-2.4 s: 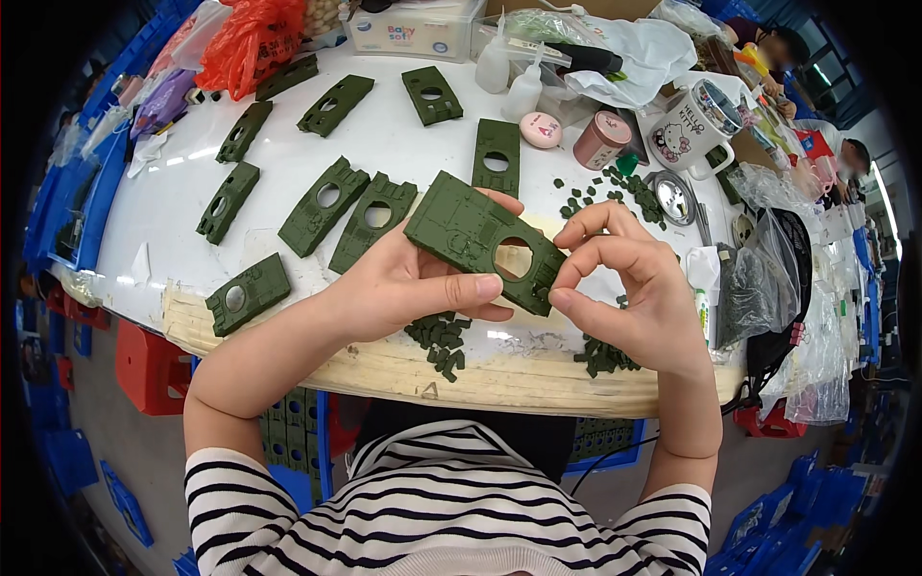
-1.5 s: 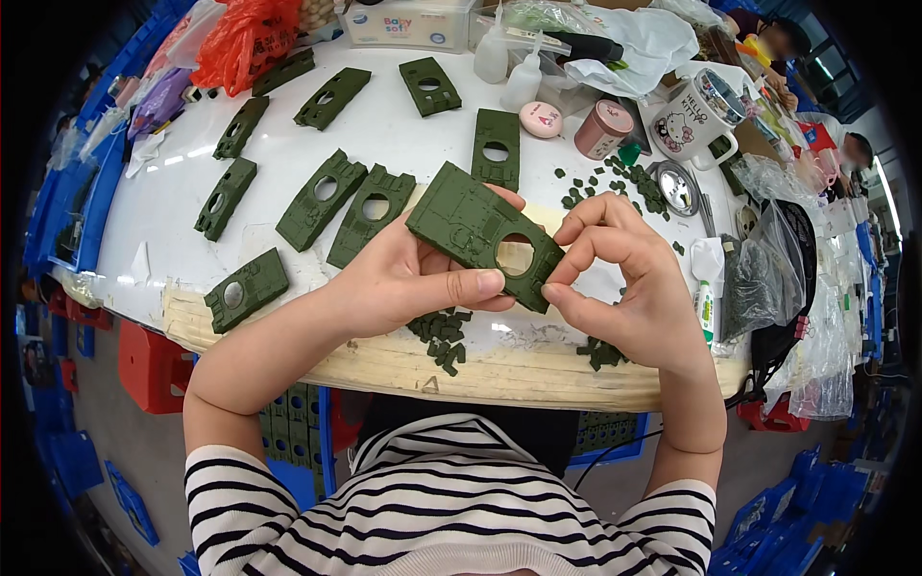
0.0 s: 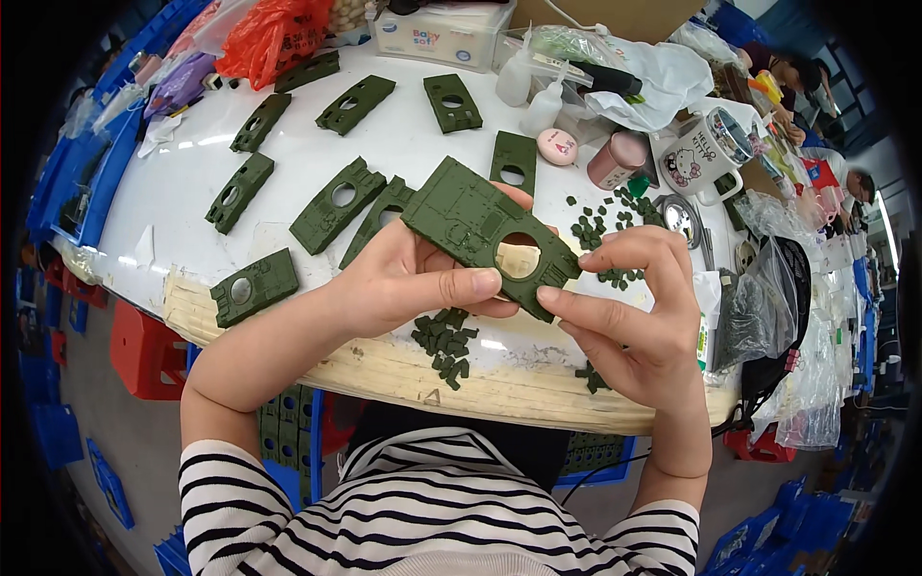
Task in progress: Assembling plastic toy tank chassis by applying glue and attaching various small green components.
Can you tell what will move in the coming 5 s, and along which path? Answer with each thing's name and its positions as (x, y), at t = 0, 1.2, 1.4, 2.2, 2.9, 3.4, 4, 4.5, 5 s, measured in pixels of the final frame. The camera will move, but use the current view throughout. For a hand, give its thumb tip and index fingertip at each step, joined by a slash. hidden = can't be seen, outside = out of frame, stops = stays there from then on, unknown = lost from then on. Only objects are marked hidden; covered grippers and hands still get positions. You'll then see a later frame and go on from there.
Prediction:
green plastic tank hull: (490, 236) (513, 251) (516, 253) (509, 219) (352, 185) (259, 193) (311, 182) stops
green plastic tank hull: (239, 192) (239, 192) (239, 192) (239, 192) (239, 192) (239, 192) (239, 190) (421, 238) (523, 275)
left hand: (507, 278)/(522, 196) (502, 280)/(526, 218) (507, 285)/(528, 213) (498, 254)/(507, 166) (399, 217)/(392, 135) (303, 196)/(275, 173) (238, 211)/(210, 171) (367, 282)/(379, 202) (520, 355)/(541, 209)
right hand: (571, 320)/(554, 298) (548, 319)/(553, 251) (542, 318)/(552, 250) (596, 280)/(559, 227) (606, 275)/(583, 220) (583, 303)/(562, 268) (574, 308)/(553, 281) (571, 307)/(582, 218) (570, 336)/(601, 223)

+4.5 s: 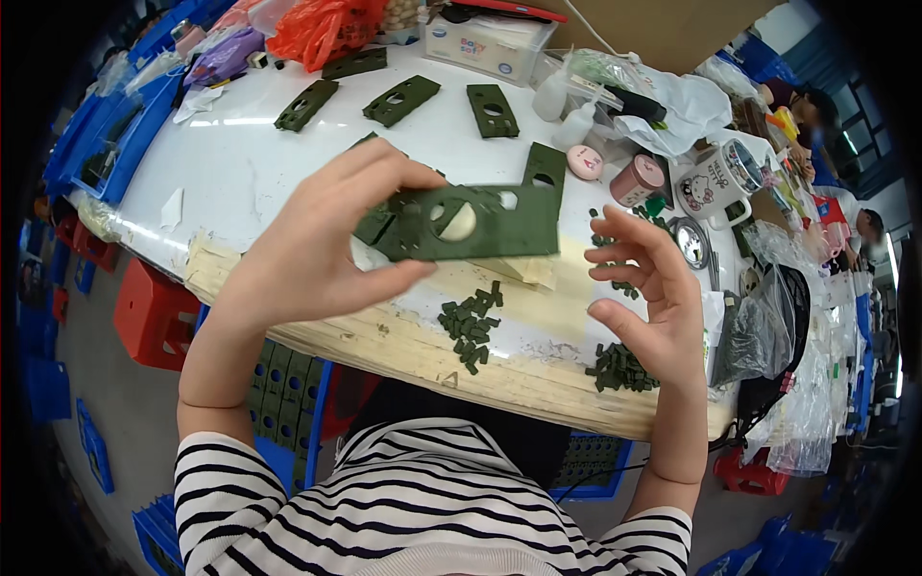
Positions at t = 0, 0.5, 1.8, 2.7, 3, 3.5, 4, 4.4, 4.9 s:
green plastic tank hull: (468, 222) (575, 255) (549, 234) (547, 234) (548, 235) (553, 259) (556, 269) stops
small green plastic hatch: hidden hidden (652, 233) (632, 248) (626, 250) (610, 258) (600, 264) (591, 265) (584, 267)
left hand: (409, 257)/(432, 185) (546, 334)/(571, 211) (540, 285)/(553, 218) (538, 290)/(548, 217) (540, 293)/(551, 214) (539, 314)/(562, 228) (543, 325)/(567, 242) stops
right hand: (591, 301)/(606, 223) (588, 326)/(623, 228) (660, 239)/(658, 238) (635, 255)/(631, 237) (629, 258)/(623, 238) (617, 268)/(612, 254) (601, 275)/(599, 269) (596, 274)/(595, 275) (592, 277)/(599, 276)

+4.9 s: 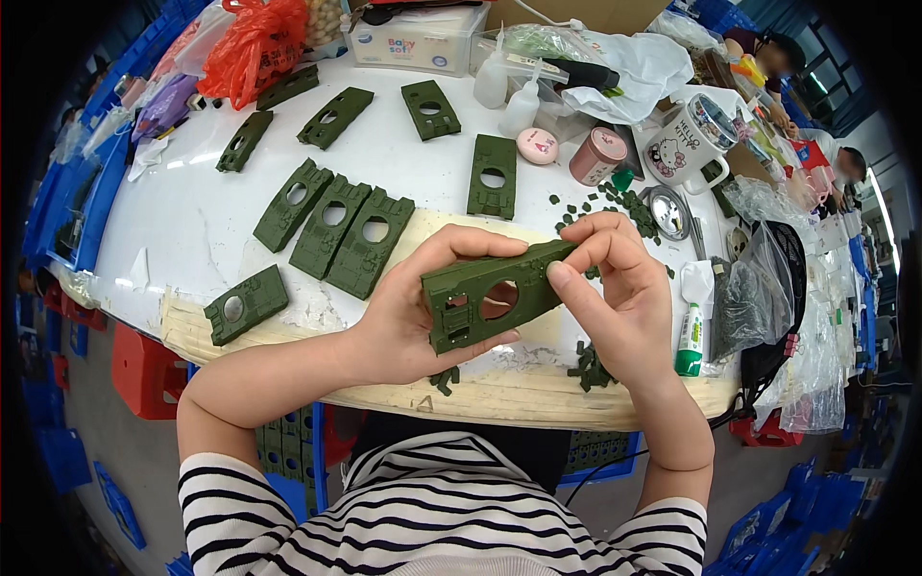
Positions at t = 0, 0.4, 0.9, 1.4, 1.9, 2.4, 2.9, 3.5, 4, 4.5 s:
green plastic tank hull: (500, 294) (502, 279) (459, 201) (461, 204) (490, 249) (512, 302) (526, 326) (527, 324) (524, 326) (507, 357)
small green plastic grille piece: hidden hidden hidden (455, 384) (602, 258) (578, 268) (528, 297) (519, 304) (515, 309) (557, 308)
left hand: (504, 339)/(515, 249) (503, 338)/(519, 242) (481, 252)/(474, 165) (483, 252)/(477, 169) (495, 297)/(508, 206) (507, 331)/(537, 254) (525, 360)/(546, 294) (522, 365)/(551, 290) (520, 369)/(550, 283) (498, 328)/(538, 355)
right hand: (554, 278)/(562, 275) (579, 267)/(585, 271) (475, 387)/(478, 371) (475, 384)/(478, 373) (602, 269)/(598, 249) (583, 283)/(578, 275) (536, 309)/(541, 300) (529, 313)/(537, 302) (528, 316)/(543, 309) (545, 388)/(539, 276)

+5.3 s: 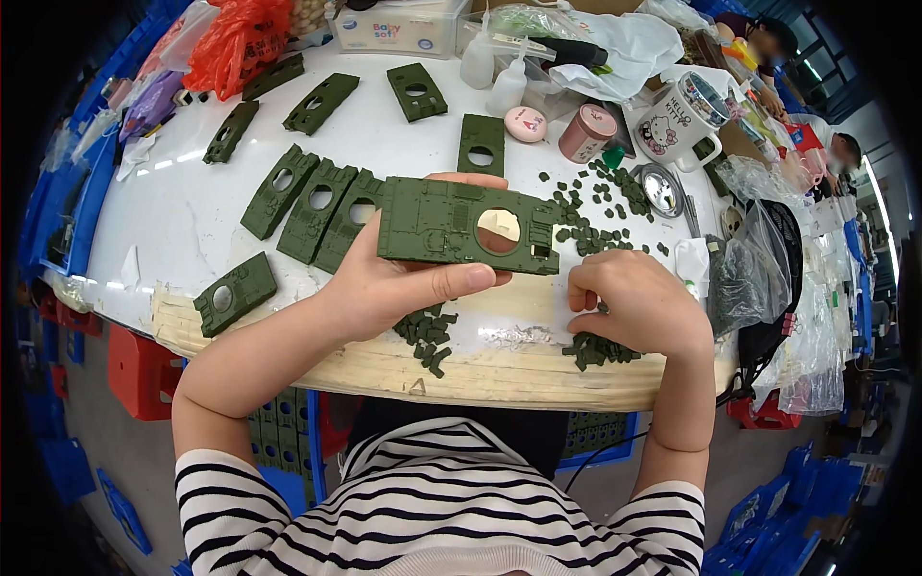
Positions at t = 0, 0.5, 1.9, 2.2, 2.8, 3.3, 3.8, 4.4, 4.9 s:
green plastic tank hull: (468, 225) (459, 215) (453, 210) (453, 211) (453, 211) (455, 213) (457, 216) stops
small green plastic grille piece: hidden hidden (564, 247) (563, 247) (567, 241) (560, 255) (534, 270) (526, 272) (524, 271)
left hand: (493, 274)/(497, 184) (479, 254)/(489, 176) (465, 245)/(485, 171) (468, 248)/(486, 171) (467, 249)/(484, 172) (471, 253)/(489, 172) (474, 258)/(491, 175) (479, 264)/(495, 179) (478, 267)/(495, 179)
right hand: (579, 326)/(592, 305) (572, 325)/(580, 319) (575, 248)/(571, 246) (574, 245)/(571, 247) (578, 243)/(573, 226) (571, 259)/(571, 246) (541, 284)/(548, 267) (535, 284)/(540, 271) (533, 283)/(543, 268)

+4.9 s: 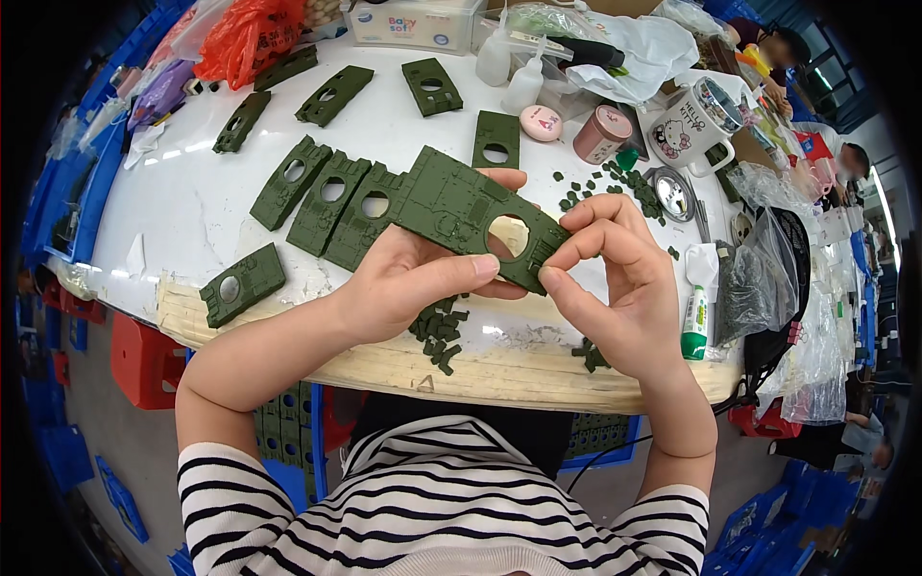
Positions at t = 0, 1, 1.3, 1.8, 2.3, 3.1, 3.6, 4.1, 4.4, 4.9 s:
green plastic tank hull: (477, 217) (478, 221) (461, 203) (466, 219) (503, 281) (552, 216) (519, 247) (226, 186) (243, 177) (252, 177)
left hand: (495, 264)/(512, 177) (494, 270)/(512, 178) (476, 248)/(502, 160) (476, 267)/(513, 170) (480, 311)/(537, 254) (506, 317)/(486, 137) (456, 281)/(501, 192) (196, 174)/(232, 151) (230, 161)/(261, 155) (245, 164)/(273, 164)
right hand: (548, 283)/(558, 268) (549, 284)/(559, 268) (556, 290)/(549, 256) (565, 306)/(579, 252) (577, 245)/(558, 210) (628, 212)/(612, 220) (567, 284)/(564, 271) (563, 275)/(560, 248) (562, 268)/(553, 249) (552, 266)/(547, 252)

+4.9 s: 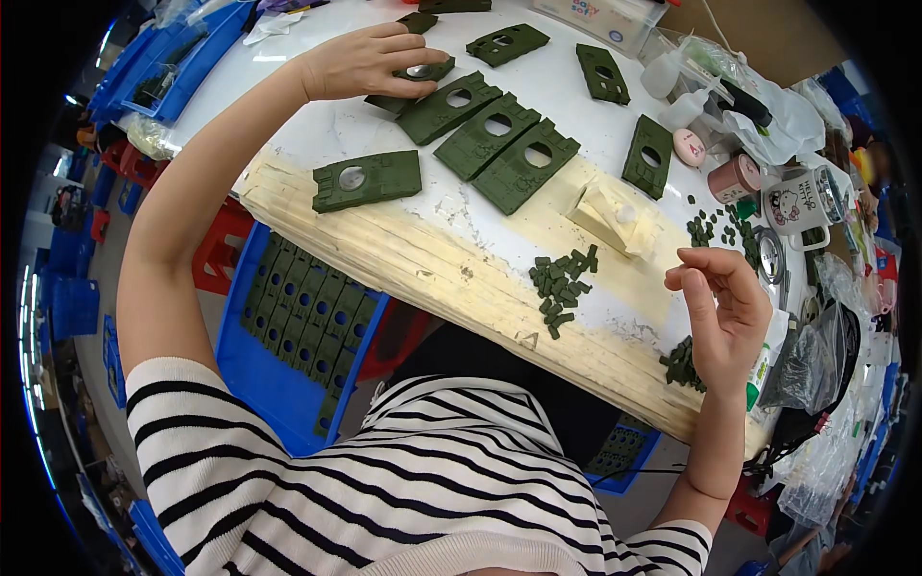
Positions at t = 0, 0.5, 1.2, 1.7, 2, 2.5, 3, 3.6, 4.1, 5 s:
green plastic tank hull: (409, 84) (414, 93) (413, 90) (413, 90) (413, 90) (413, 90) (413, 90) (418, 93) (406, 101) (394, 105)
green plastic tank hull: (367, 180) (367, 180) (370, 182) (368, 168) (310, 153) (338, 118) (350, 98) (362, 111) hidden hidden
left hand: (398, 71)/(432, 81) (397, 77)/(435, 86) (353, 219)/(357, 139) (336, 210)/(365, 143) (284, 170)/(316, 126) (314, 105)/(340, 76) (362, 111)/(357, 93) (438, 61)/(412, 70) (469, 95)/(437, 86) (462, 103)/(422, 81)
right hand: (686, 272)/(684, 258) (682, 271)/(680, 255) (694, 271)/(694, 253) (686, 275)/(689, 262) (693, 273)/(697, 262) (694, 273)/(698, 263) (701, 266)/(705, 253) (702, 262)/(703, 250) (715, 252)/(709, 236) (698, 254)/(698, 241)

